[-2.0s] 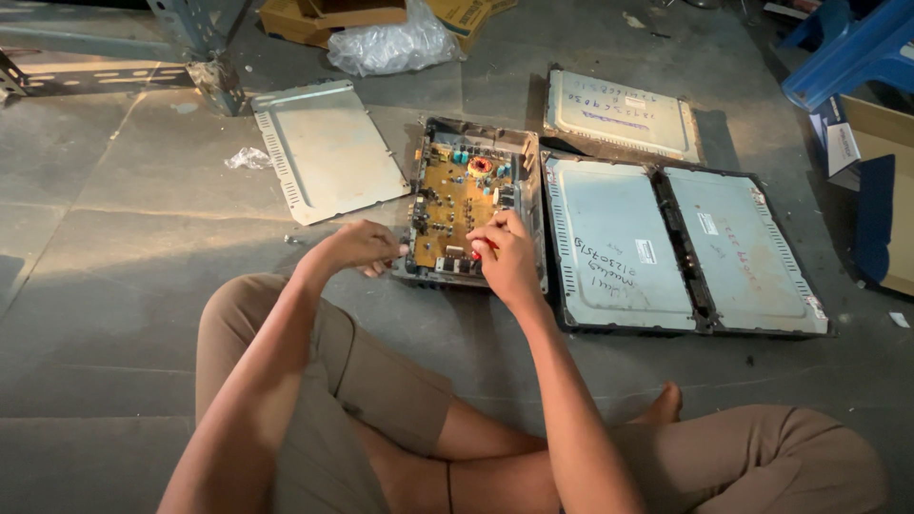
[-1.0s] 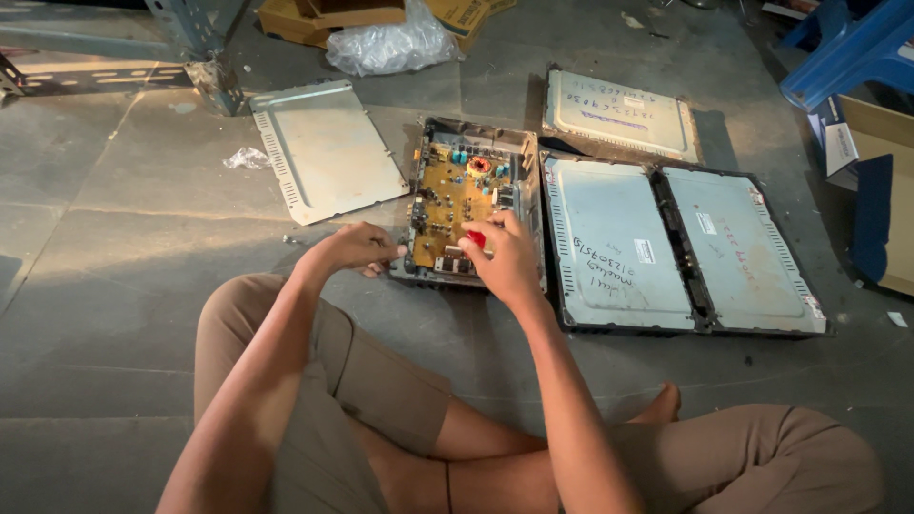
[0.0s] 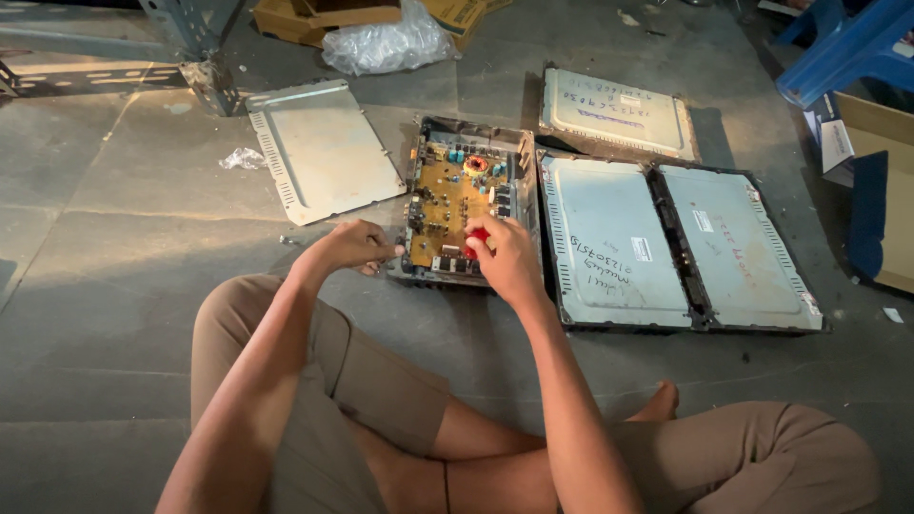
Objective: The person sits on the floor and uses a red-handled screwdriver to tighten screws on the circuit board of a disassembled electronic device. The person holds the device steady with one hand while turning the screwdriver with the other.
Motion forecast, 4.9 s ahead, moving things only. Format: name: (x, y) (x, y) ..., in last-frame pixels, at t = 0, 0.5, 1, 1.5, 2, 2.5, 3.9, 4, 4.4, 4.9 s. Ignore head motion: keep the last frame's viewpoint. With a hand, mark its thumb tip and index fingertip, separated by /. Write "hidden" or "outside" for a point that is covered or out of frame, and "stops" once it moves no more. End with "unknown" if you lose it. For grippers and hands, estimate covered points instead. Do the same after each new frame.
left hand: (401, 249)/(384, 254) (403, 250)/(383, 254) (402, 251)/(384, 252) (401, 241)/(394, 224) (453, 265)/(455, 240) (462, 250)/(464, 240) stops

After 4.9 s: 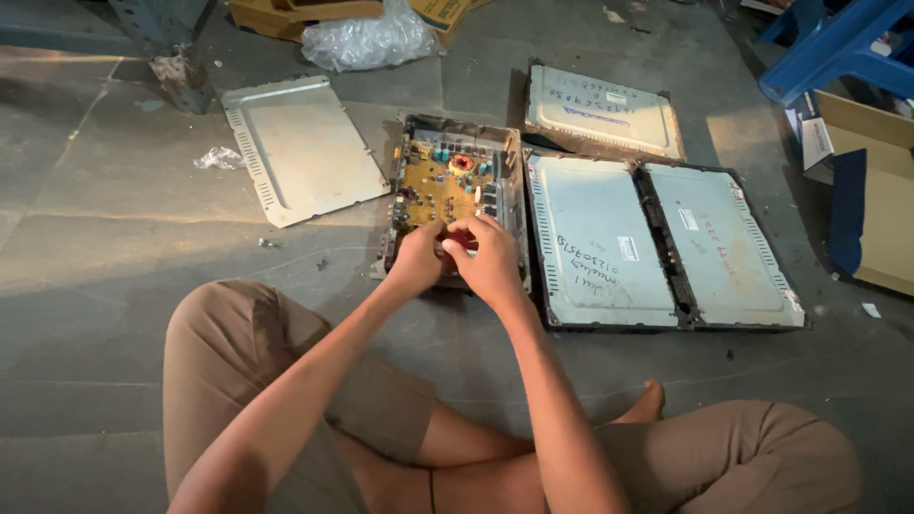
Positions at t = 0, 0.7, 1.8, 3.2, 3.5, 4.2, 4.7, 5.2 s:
right hand: (448, 242)/(453, 230) (461, 237)/(460, 224) (453, 242)/(454, 230) (454, 243)/(451, 233) (474, 241)/(461, 223) (452, 238)/(459, 228) stops

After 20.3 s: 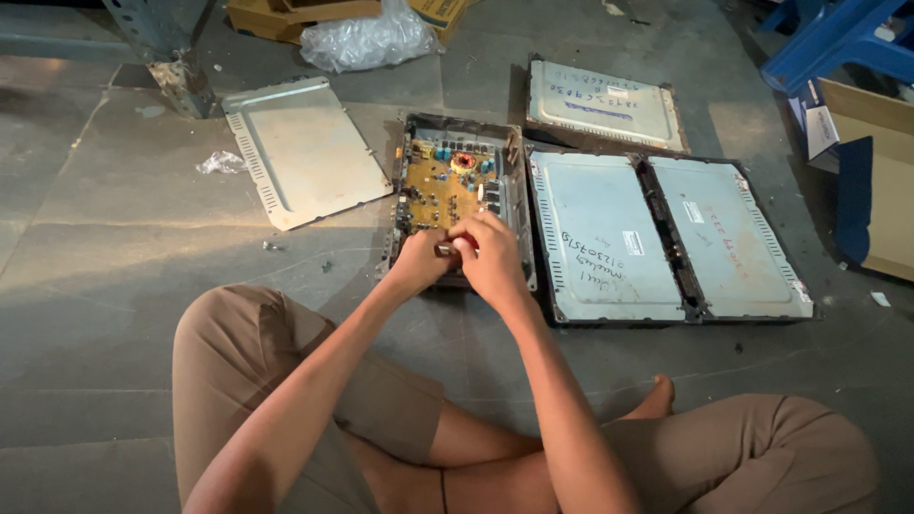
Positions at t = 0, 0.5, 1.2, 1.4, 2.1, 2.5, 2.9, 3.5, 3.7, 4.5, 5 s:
red-handled screwdriver: (466, 241) (467, 239) (467, 237) (473, 239) (469, 242) (472, 240) (464, 242) (473, 240) (473, 239) (492, 237) (511, 238)
left hand: (461, 255)/(449, 249) (462, 256)/(461, 239) (459, 258)/(459, 233) (461, 255)/(458, 235) (459, 259)/(455, 238) (456, 257)/(460, 236) (452, 254)/(465, 235) (455, 260)/(456, 236) (447, 261)/(461, 235) (450, 265)/(458, 247) (455, 268)/(458, 259)
right hand: (460, 242)/(457, 232) (466, 236)/(466, 225) (463, 245)/(472, 229) (475, 238)/(464, 223) (457, 238)/(465, 221) (461, 238)/(465, 216) (470, 235)/(466, 222) (459, 241)/(475, 226) (470, 241)/(469, 226) (496, 238)/(491, 219) (516, 234)/(516, 219)

